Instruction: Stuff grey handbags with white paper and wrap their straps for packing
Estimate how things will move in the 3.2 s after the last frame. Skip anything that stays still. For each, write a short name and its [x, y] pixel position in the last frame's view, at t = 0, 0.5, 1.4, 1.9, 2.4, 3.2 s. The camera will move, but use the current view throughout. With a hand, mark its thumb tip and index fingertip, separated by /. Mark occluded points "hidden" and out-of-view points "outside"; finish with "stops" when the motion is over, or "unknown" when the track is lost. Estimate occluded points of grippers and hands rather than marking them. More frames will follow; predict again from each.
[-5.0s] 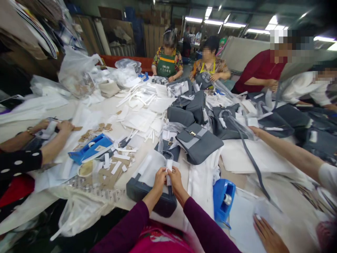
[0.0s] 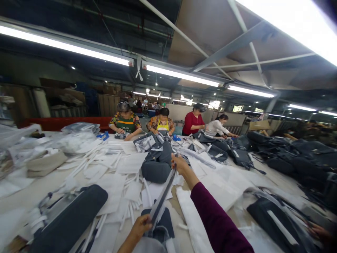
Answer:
grey strap in translucent sleeve: [162, 197] [148, 213] outside outside outside [146, 245]
left hand: [153, 226]/[151, 226] [139, 209]/[160, 215] outside [142, 245]/[145, 243] outside outside/[149, 247]
right hand: [171, 154]/[174, 156] [160, 171]/[153, 166] [138, 246]/outside outside unknown

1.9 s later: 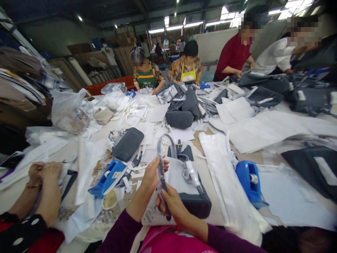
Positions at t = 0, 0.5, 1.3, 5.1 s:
grey strap in translucent sleeve: [162, 176] [173, 162] [165, 158] [173, 166]
left hand: [161, 157]/[164, 157] [174, 163]/[177, 164] [165, 164]/[167, 159] [175, 161]/[178, 166]

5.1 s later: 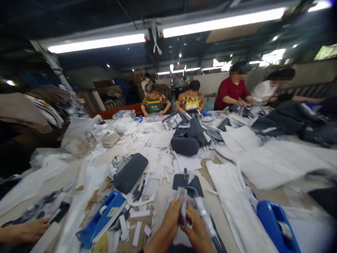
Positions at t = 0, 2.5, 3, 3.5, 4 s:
white wrapping paper strip: hidden [172, 213] [179, 218] [183, 220] [180, 218]
left hand: [185, 198]/[188, 204] [173, 217]/[170, 206] [179, 210]/[180, 216] [181, 213]/[180, 214] [177, 209]/[180, 211]
right hand: [179, 225]/[178, 215] [179, 215]/[180, 217] [180, 221]/[179, 219] [186, 224]/[185, 216] [180, 214]/[180, 215]

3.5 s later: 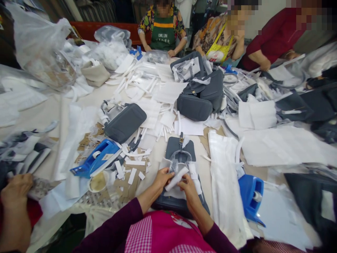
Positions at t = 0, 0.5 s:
right hand: [179, 182]/[178, 175] [176, 176]/[174, 174]

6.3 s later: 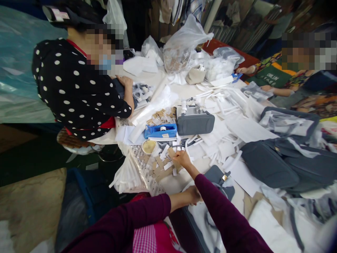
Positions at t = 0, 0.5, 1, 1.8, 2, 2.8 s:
right hand: [175, 158]/[176, 160] [182, 155]/[180, 158] [225, 219]/[225, 228] [207, 201]/[207, 202] [205, 201]/[207, 202] [213, 199]/[208, 200]

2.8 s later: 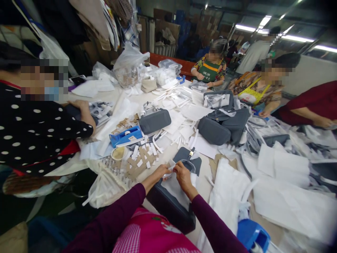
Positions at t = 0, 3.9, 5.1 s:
white wrapping paper strip: [170, 171] [177, 170] [176, 168]
right hand: [177, 170]/[173, 172] [219, 230]/[219, 239] [175, 173]/[178, 169]

